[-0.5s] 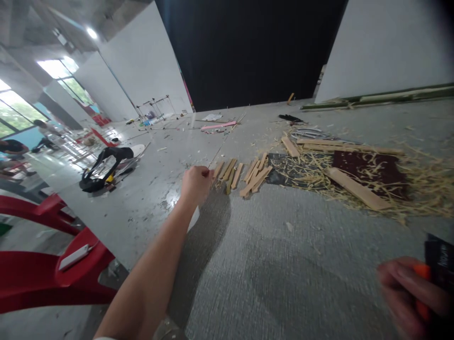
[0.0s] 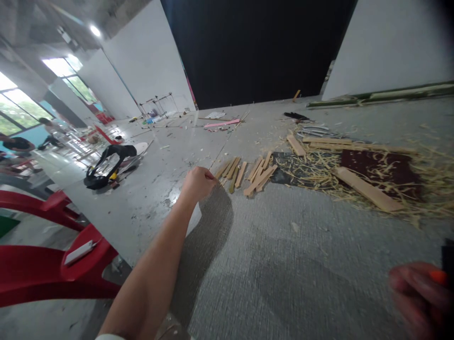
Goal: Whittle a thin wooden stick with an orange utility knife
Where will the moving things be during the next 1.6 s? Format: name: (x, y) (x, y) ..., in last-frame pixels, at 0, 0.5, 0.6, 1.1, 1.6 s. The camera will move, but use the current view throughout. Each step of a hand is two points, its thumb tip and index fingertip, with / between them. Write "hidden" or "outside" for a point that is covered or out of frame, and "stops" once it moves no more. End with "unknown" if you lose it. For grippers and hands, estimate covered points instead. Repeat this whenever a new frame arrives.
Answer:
thin flat wooden stick: (216, 179) (359, 228) (377, 263) (362, 254) (359, 252)
left hand: (217, 173)/(213, 170) (321, 227)/(299, 222) (339, 244)/(321, 241) (321, 225)/(317, 222) (325, 230)/(318, 219)

